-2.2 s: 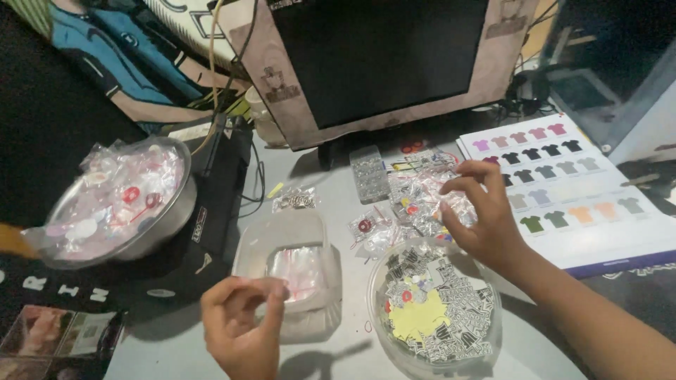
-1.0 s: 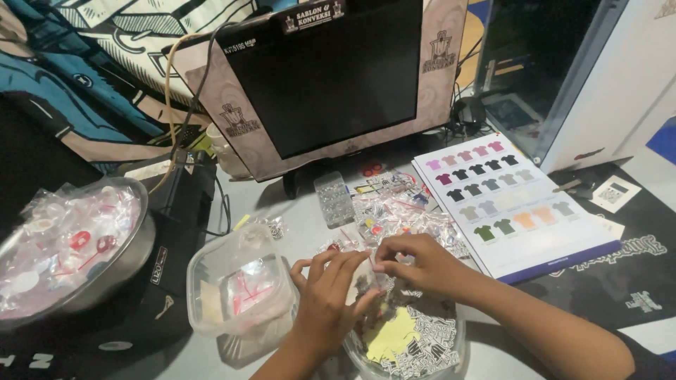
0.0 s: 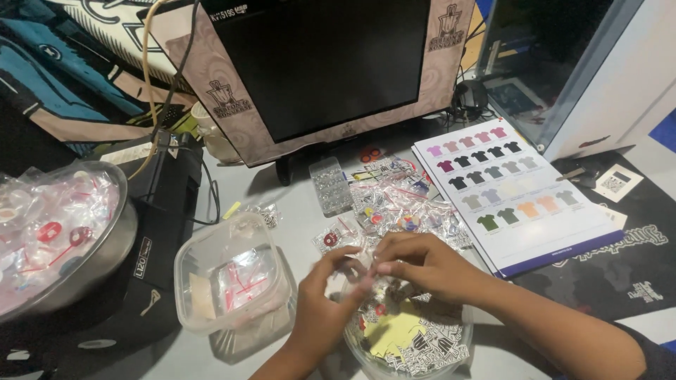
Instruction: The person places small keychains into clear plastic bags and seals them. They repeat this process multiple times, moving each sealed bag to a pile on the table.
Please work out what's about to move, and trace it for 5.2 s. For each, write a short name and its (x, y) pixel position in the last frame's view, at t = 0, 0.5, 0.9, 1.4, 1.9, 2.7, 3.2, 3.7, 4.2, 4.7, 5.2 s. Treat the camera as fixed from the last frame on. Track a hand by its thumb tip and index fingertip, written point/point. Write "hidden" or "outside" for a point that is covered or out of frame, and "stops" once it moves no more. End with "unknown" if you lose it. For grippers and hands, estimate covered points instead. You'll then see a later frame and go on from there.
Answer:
small clear zip bag: (364, 274) (365, 271) (362, 279) (356, 275) (350, 273) (367, 284) (368, 286) (365, 286) (368, 284) (381, 287) (380, 290)
black-and-white logo sticker: hidden hidden hidden hidden (389, 235) (372, 277) (371, 282) (368, 284) (369, 285) hidden hidden
left hand: (371, 281)/(360, 253) (381, 292)/(352, 235) (378, 289)/(363, 258) (379, 284)/(359, 250) (375, 282)/(355, 250) (389, 290)/(366, 261) (386, 289)/(368, 261) (379, 284)/(365, 258) (383, 284)/(369, 262) (393, 283)/(378, 267) (387, 284)/(381, 268)
right hand: (378, 269)/(372, 274) (382, 260)/(376, 267) (381, 268)/(368, 274) (383, 275)/(381, 252) (387, 242)/(382, 236) (373, 272)/(381, 273) (372, 279)/(365, 275) (374, 276)/(364, 267) (380, 277)/(370, 269) (383, 285)/(392, 279) (383, 287)/(390, 282)

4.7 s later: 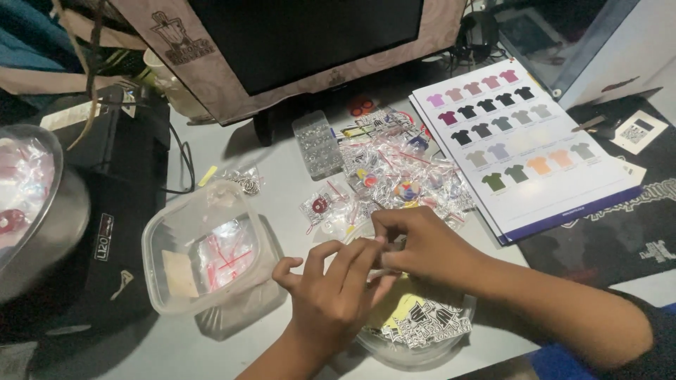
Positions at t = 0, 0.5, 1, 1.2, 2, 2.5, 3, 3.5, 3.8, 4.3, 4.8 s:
small clear zip bag: (378, 264) (377, 267) (377, 271) (362, 256) (331, 248) (342, 246) (347, 252) (348, 249) (353, 249) (359, 253) (351, 251)
black-and-white logo sticker: hidden hidden hidden hidden hidden (369, 222) (359, 234) (355, 237) (356, 242) (359, 248) (353, 247)
left hand: (392, 261)/(375, 244) (386, 262)/(378, 245) (389, 271)/(383, 245) (375, 264)/(357, 232) (356, 255)/(340, 220) (365, 255)/(345, 219) (372, 259)/(353, 226) (371, 256)/(348, 224) (373, 259)/(356, 224) (379, 264)/(361, 229) (372, 257)/(350, 223)
right hand: (380, 260)/(390, 253) (380, 262)/(388, 258) (387, 267)/(390, 265) (375, 251)/(356, 241) (370, 238)/(361, 239) (367, 228)/(370, 221) (355, 237)/(365, 233) (353, 235)/(358, 240) (355, 246)/(352, 246) (363, 250)/(368, 251) (357, 238)/(348, 244)

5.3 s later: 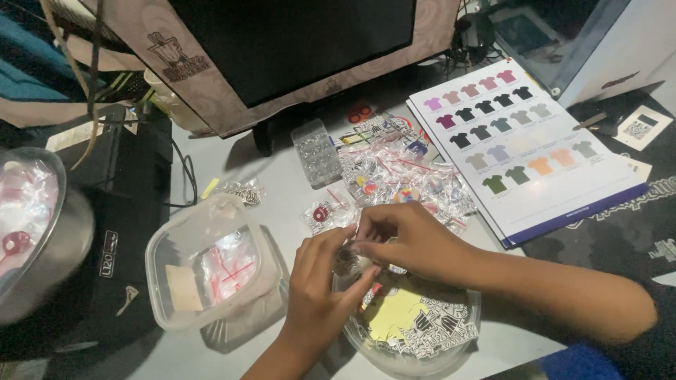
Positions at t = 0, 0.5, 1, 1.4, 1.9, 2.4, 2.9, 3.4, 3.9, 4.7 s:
small clear zip bag: (351, 256) (361, 259) (356, 241) (335, 247) (331, 242) (350, 254) stops
black-and-white logo sticker: hidden hidden hidden hidden (377, 215) (368, 233) (369, 232) (362, 244) (353, 248) (353, 252)
left hand: (375, 267)/(352, 232) (373, 265)/(362, 231) (358, 256)/(343, 218) (359, 258)/(333, 224) (352, 253)/(326, 224) (367, 267)/(352, 232) (374, 268)/(353, 234) (370, 270)/(355, 238) (367, 262)/(345, 232) (367, 265)/(349, 229)
right hand: (350, 252)/(363, 251) (355, 252)/(366, 255) (372, 232)/(353, 217) (376, 214)/(357, 220) (378, 205)/(380, 211) (364, 252)/(363, 230) (355, 245)/(366, 247) (355, 251)/(366, 253) (356, 239)/(352, 246) (361, 245)/(363, 249)

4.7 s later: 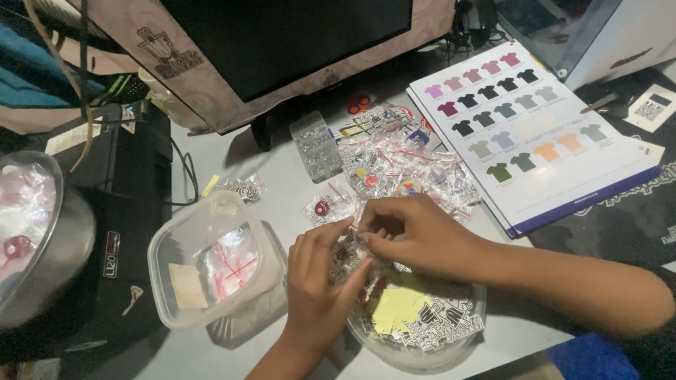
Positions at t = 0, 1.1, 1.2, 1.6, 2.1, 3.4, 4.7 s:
small clear zip bag: (351, 253) (366, 261) (362, 258) (339, 227) (350, 218) (339, 230) (339, 230)
left hand: (367, 260)/(348, 223) (391, 279)/(368, 236) (384, 280)/(363, 233) (347, 240)/(335, 212) (344, 234)/(343, 205) (231, 289)/(222, 265) (231, 270)/(205, 271)
right hand: (360, 239)/(362, 244) (361, 271)/(376, 253) (361, 268)/(371, 254) (371, 211)/(359, 215) (370, 211)/(358, 193) (425, 215)/(426, 206) (420, 224)/(417, 220)

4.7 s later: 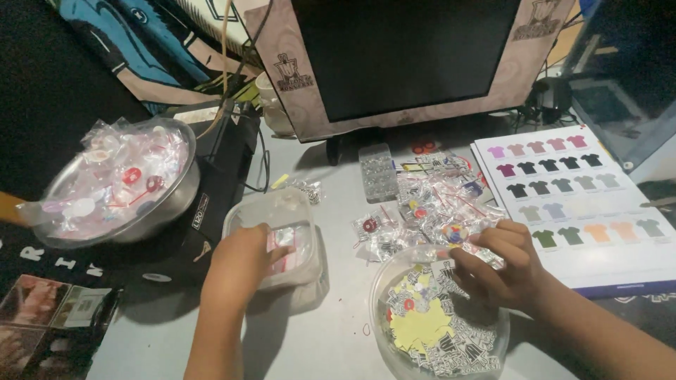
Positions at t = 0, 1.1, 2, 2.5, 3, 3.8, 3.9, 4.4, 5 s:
small clear zip bag: (281, 246) (286, 239) (404, 253) (413, 282) (415, 281) (415, 289) (406, 280) (408, 260) (410, 279)
left hand: (286, 250)/(265, 245) (279, 208)/(290, 235) (393, 261)/(390, 261) (412, 288)/(405, 286) (417, 292)/(411, 290) (424, 304)/(418, 285) (404, 283)/(395, 247) (387, 255)/(389, 271) (422, 294)/(409, 260)
right hand: (457, 258)/(455, 253) (456, 264)/(452, 252) (433, 251)/(450, 231) (419, 283)/(415, 273) (416, 283)/(417, 271) (424, 274)/(420, 274) (425, 270)/(422, 268) (427, 255)/(426, 255) (419, 278)/(419, 262)

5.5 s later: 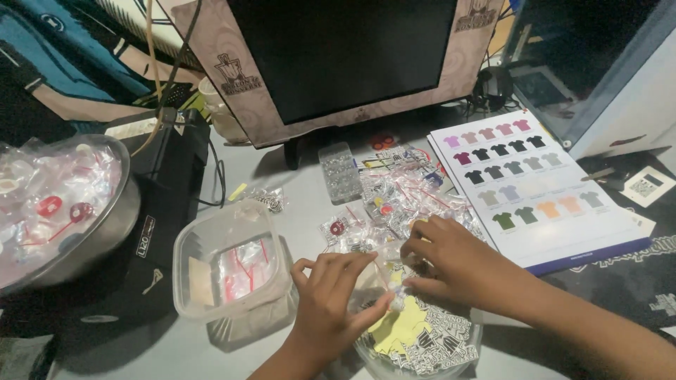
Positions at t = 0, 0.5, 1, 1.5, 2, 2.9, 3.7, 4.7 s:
black-and-white logo sticker: hidden hidden (404, 260) (399, 264) (397, 269) (396, 273) (387, 286) hidden
right hand: (407, 287)/(407, 261) (418, 302)/(433, 300) (403, 253)/(392, 235) (402, 259)/(408, 257) (401, 267)/(401, 254) (388, 280)/(394, 280) (386, 287)/(382, 284) (395, 275)/(389, 274)

